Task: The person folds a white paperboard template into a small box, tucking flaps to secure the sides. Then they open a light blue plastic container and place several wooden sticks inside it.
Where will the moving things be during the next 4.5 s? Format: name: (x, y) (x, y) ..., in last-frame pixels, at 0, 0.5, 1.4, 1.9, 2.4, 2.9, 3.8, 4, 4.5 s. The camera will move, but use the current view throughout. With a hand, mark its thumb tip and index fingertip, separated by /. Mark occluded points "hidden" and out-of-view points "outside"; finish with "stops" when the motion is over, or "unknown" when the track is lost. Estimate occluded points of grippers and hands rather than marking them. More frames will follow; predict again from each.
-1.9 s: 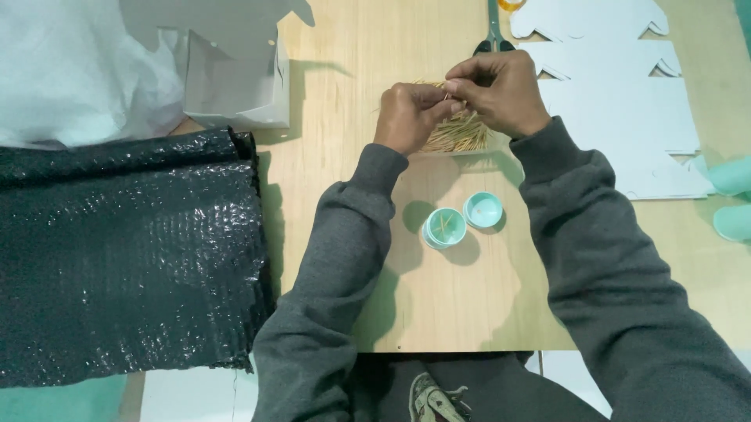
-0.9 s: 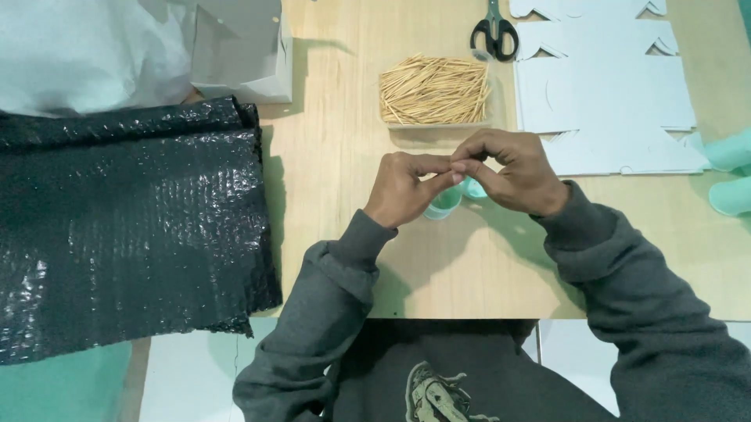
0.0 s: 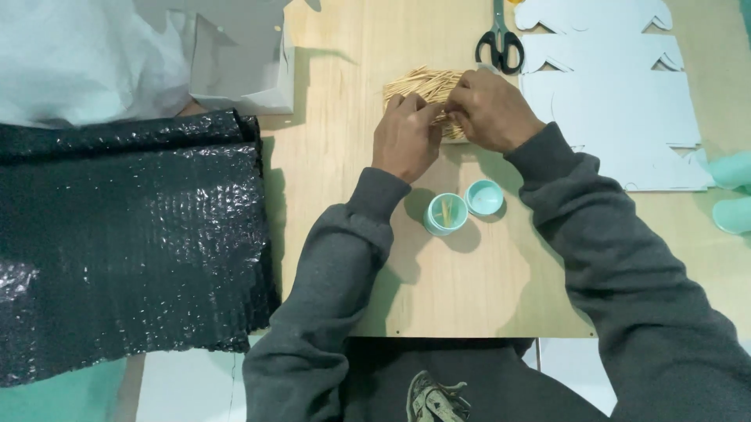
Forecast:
small bunch of wooden sticks: hidden hidden (453, 75) (441, 70) (431, 77) (446, 79) (458, 110) (464, 167) (450, 212)
left hand: (435, 123)/(441, 108) (430, 107)/(431, 118) (459, 81)/(454, 99) (447, 66)/(444, 73) (439, 76)/(441, 92) (449, 85)/(434, 107) (471, 115)/(465, 133) (475, 172)/(481, 161) (480, 240)/(459, 188)
right hand: (452, 112)/(453, 105) (455, 104)/(465, 104) (446, 60)/(452, 33) (449, 91)/(457, 48) (447, 102)/(446, 88) (452, 73)/(454, 68) (454, 99)/(453, 92) (461, 156)/(462, 144) (456, 201)/(456, 195)

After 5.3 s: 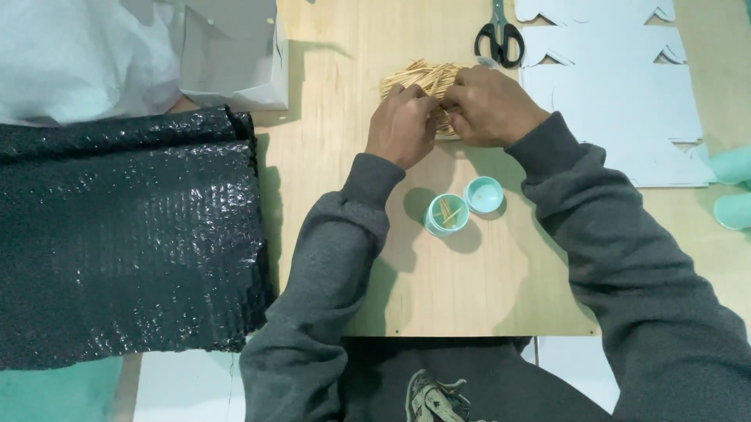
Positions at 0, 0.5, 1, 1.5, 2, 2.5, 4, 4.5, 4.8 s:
small bunch of wooden sticks: hidden hidden (449, 73) (451, 74) (446, 82) (430, 79) (444, 97) (464, 159) (451, 206)
left hand: (424, 115)/(432, 114) (436, 101)/(447, 73) (448, 80)/(422, 104) (454, 82)/(455, 94) (447, 87)/(444, 101) (436, 83)/(422, 105) (452, 93)/(450, 108) (472, 163)/(476, 156) (478, 226)/(467, 186)
right hand: (451, 112)/(453, 108) (454, 93)/(461, 91) (455, 63)/(456, 44) (446, 64)/(448, 51) (444, 67)/(446, 48) (444, 96)/(456, 99) (443, 86)/(439, 69) (464, 150)/(461, 143) (455, 204)/(453, 203)

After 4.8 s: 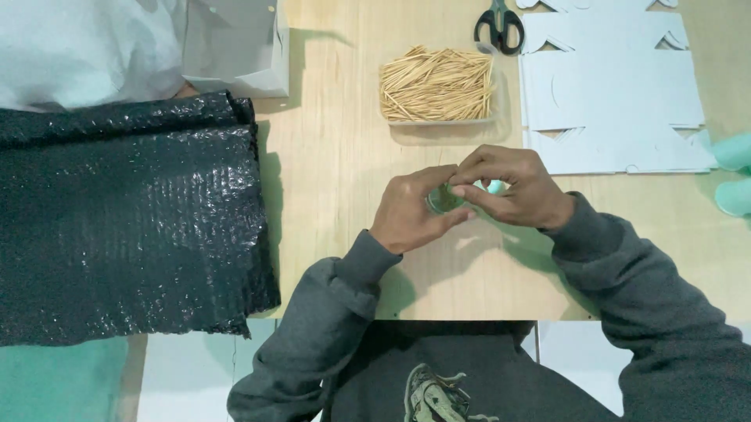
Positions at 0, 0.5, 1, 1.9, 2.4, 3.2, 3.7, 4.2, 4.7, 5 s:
small bunch of wooden sticks: hidden hidden hidden (439, 76) (440, 65) (449, 53) (451, 63) (454, 101) (449, 200) (445, 203)
left hand: (477, 210)/(466, 171) (469, 213)/(458, 180) (469, 203)/(452, 152) (423, 81)/(432, 83) (423, 86)/(426, 90) (458, 57)/(459, 71) (468, 68)/(452, 80) (466, 107)/(461, 110) (476, 229)/(465, 181) (476, 227)/(462, 175)
right hand: (454, 188)/(451, 187) (443, 164)/(444, 160) (451, 103)/(444, 89) (441, 79)/(445, 72) (448, 53)/(450, 54) (441, 43)/(447, 28) (436, 48)/(446, 36) (449, 86)/(456, 79) (451, 188)/(451, 188) (449, 195)/(445, 187)

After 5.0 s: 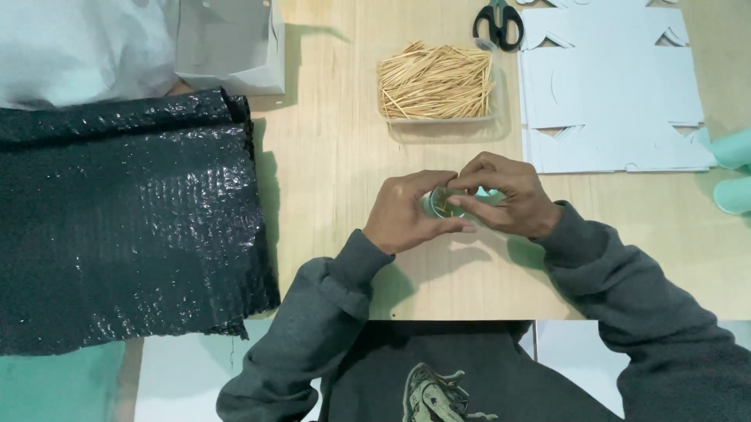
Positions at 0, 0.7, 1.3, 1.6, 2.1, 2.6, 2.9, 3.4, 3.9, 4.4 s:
small bunch of wooden sticks: hidden hidden hidden (442, 71) (438, 59) (431, 62) (432, 69) (424, 66) (438, 60) (441, 59)
left hand: (477, 227)/(462, 173) (413, 99)/(421, 88) (427, 78)/(428, 87) (411, 86)/(427, 90) (420, 72)/(426, 83) (441, 73)/(436, 57) (440, 78)/(418, 40) (432, 71)/(431, 66) (439, 70)/(422, 36) (446, 65)/(424, 27)
right hand: (449, 195)/(444, 186) (432, 96)/(431, 88) (449, 73)/(447, 60) (448, 72)/(448, 60) (441, 48)/(439, 19) (426, 49)/(430, 28) (424, 62)/(424, 50) (441, 77)/(436, 62) (437, 48)/(439, 47) (436, 49)/(436, 36)

